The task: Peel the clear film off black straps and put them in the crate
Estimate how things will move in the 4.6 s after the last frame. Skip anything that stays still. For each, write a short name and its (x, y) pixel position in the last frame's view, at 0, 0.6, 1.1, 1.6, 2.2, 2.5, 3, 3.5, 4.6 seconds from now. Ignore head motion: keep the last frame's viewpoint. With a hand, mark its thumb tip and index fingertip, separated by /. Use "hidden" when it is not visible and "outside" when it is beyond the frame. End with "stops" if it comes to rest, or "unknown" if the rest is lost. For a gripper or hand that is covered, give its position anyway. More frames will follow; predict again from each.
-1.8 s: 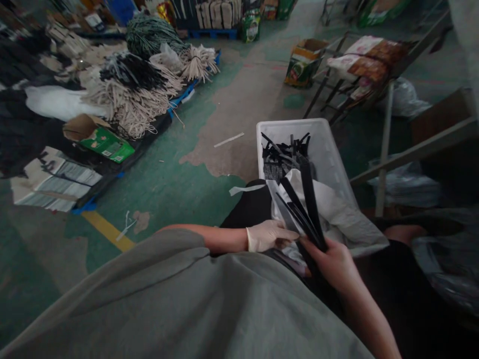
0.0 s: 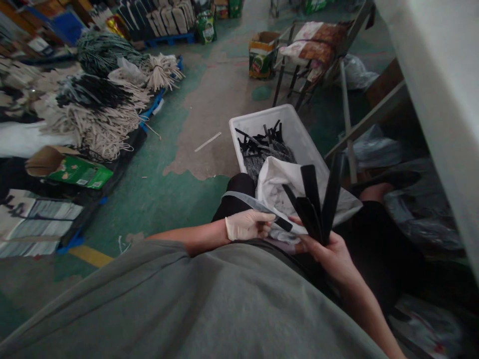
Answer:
bunch of black straps: (317, 211) (371, 241) (389, 206) (360, 205) outside (449, 174) (452, 238) (428, 225) (339, 198)
black strap: (283, 223) (281, 236) (281, 245) (326, 253) (309, 215) (328, 151) hidden hidden hidden
clear plastic film sleeve: (253, 203) (277, 233) (281, 246) (324, 255) (293, 207) (316, 150) hidden hidden hidden
clear plastic film sleeve: hidden hidden hidden hidden hidden hidden hidden (293, 193) (307, 235)
left hand: (279, 218)/(273, 220) (235, 176)/(246, 178) (299, 201)/(302, 206) (339, 239)/(333, 236) (296, 156)/(292, 162) (301, 112)/(294, 109) (289, 212)/(286, 209) (297, 186)/(295, 191) (313, 255)/(303, 254)
right hand: (295, 232)/(290, 223) (334, 259)/(327, 262) (361, 224)/(337, 210) (340, 221)/(329, 218) (442, 226)/(441, 215) (410, 188)/(414, 185) (394, 232)/(384, 231) (380, 227)/(369, 232) (316, 212)/(313, 219)

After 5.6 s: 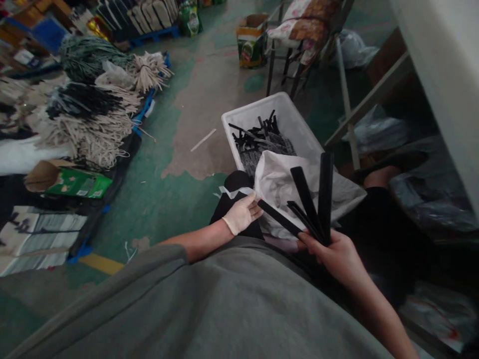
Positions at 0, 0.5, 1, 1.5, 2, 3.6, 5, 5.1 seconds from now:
bunch of black straps: (316, 214) (300, 210) (273, 185) (272, 191) (271, 194) hidden outside outside
black strap: (281, 218) (276, 215) (257, 199) (256, 203) (256, 206) (289, 249) (338, 243) (308, 254)
clear plastic film sleeve: (238, 192) (233, 193) (236, 186) (226, 176) (235, 185) (279, 238) (299, 253) (301, 254)
left hand: (254, 193)/(256, 198) (260, 199)/(259, 204) (255, 198)/(258, 202) (241, 190)/(246, 193) (251, 198)/(257, 201) (246, 174)/(258, 179) unknown
right hand: (299, 234)/(302, 235) (287, 225)/(291, 227) (270, 211)/(278, 216) (261, 208)/(267, 214) (263, 213)/(271, 224) unknown

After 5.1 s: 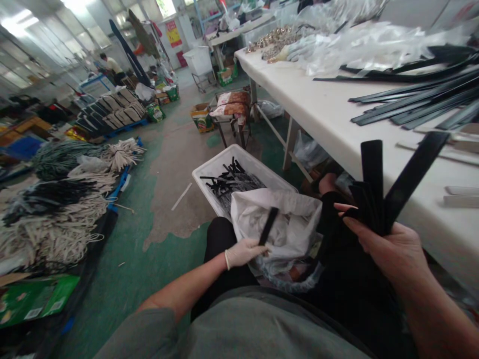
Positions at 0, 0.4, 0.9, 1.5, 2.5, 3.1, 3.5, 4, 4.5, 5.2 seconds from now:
bunch of black straps: (380, 199) (348, 159) (350, 227) (345, 212) (277, 215) (286, 222) (289, 229) (273, 230) (251, 231) (250, 234)
black strap: (288, 283) (260, 179) hidden hidden hidden hidden hidden hidden hidden hidden
clear plastic film sleeve: (288, 285) (258, 178) hidden hidden hidden hidden hidden hidden hidden hidden
black strap: hidden hidden hidden hidden hidden (267, 241) (262, 252) (257, 250) (255, 251) (244, 253)
clear plastic film sleeve: hidden hidden hidden (260, 235) (276, 258) (180, 201) (211, 236) (211, 240) (213, 242) (206, 240)
left hand: (269, 246)/(269, 253) (234, 158)/(233, 162) (271, 229)/(265, 229) (261, 234)/(262, 236) (285, 277)/(283, 282) (130, 183)/(142, 184) (232, 237)/(236, 241) (239, 240)/(240, 246) (248, 244)/(250, 249) (242, 250)/(241, 255)
right hand: (342, 218)/(340, 208) (332, 180)/(333, 174) (346, 234)/(345, 232) (335, 228)/(334, 235) (272, 239)/(275, 240) (276, 242)/(283, 256) (272, 251)/(279, 250) (264, 248)/(271, 248) (258, 244)/(263, 243) (252, 258)/(260, 258)

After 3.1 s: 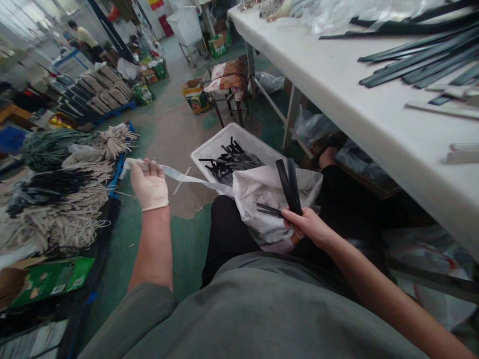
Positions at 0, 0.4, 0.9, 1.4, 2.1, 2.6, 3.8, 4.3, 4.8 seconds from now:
bunch of black straps: (290, 191) (292, 198) (276, 201) (255, 205) (254, 207) (251, 209) (277, 218) (261, 228) (259, 232)
black strap: (271, 210) (266, 221) (261, 220) (259, 222) (249, 224) (248, 223) (257, 225) (241, 215) (239, 215)
clear plastic film sleeve: (183, 177) (216, 211) (217, 215) (219, 216) (212, 214) (208, 212) (216, 213) (218, 210) (228, 211)
left hand: (130, 160)/(143, 161) (236, 211)/(240, 214) (244, 214)/(244, 219) (252, 216)/(254, 220) (247, 220)/(247, 225) (241, 217)/(241, 221) (244, 218)/(244, 221) (257, 220)/(259, 224) (256, 224)/(261, 225)
right hand: (281, 209)/(286, 223) (276, 219)/(282, 218) (268, 218)/(275, 218) (262, 215)/(267, 214) (257, 226)/(264, 228) (255, 226)/(262, 227) (276, 235)/(287, 242) (267, 231)/(257, 222) (268, 228)/(254, 226)

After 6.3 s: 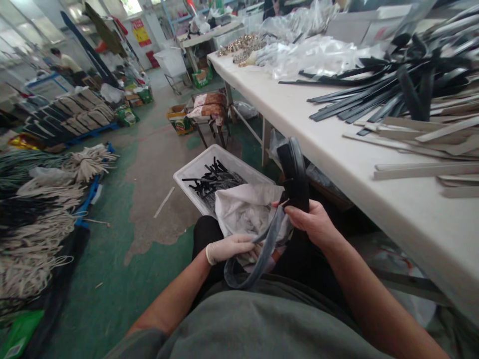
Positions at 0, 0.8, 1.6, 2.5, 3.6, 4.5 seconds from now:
bunch of black straps: (296, 182) (330, 183) (347, 201) (268, 193) (277, 209) (252, 221)
black strap: (258, 267) (269, 238) hidden hidden hidden hidden
clear plastic film sleeve: (258, 269) (255, 248) hidden hidden hidden hidden
black strap: hidden hidden hidden hidden (258, 229) (243, 241)
clear plastic film sleeve: hidden hidden hidden (252, 213) (158, 190) (208, 239)
left hand: (257, 243)/(265, 247) (228, 212)/(230, 218) (259, 215)/(261, 209) (245, 210)/(252, 206) (102, 169)/(113, 170) (225, 231)/(229, 236)
right hand: (282, 205)/(275, 205) (311, 199)/(311, 195) (319, 211)/(314, 212) (261, 211)/(255, 216) (266, 226)/(272, 240) (248, 238)/(254, 242)

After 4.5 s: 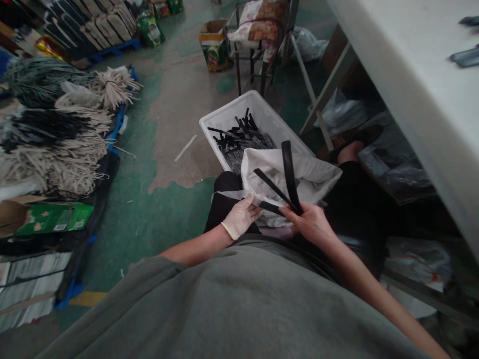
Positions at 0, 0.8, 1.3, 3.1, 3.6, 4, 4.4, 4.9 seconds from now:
bunch of black straps: (289, 191) (287, 189) (282, 185) (372, 208) (367, 187) (369, 153) (468, 165) outside
black strap: (272, 208) (269, 207) (271, 206) (283, 217) (278, 238) (312, 232) (331, 216) (308, 142)
clear plastic film sleeve: (234, 195) (219, 193) (223, 196) (270, 209) (276, 238) (308, 240) (302, 237) (287, 140)
left hand: (254, 193)/(256, 199) (245, 194)/(247, 199) (251, 195)/(256, 201) (245, 180)/(254, 184) (260, 167)/(264, 166) (305, 212)/(307, 213) (315, 233)/(312, 237) (259, 97)/(260, 105)
right hand: (280, 208)/(284, 213) (281, 211)/(293, 222) (278, 207)/(290, 215) (320, 226)/(314, 224) (334, 216)/(323, 221) (333, 184)/(316, 187) (376, 192)/(354, 192) (421, 138)/(417, 135)

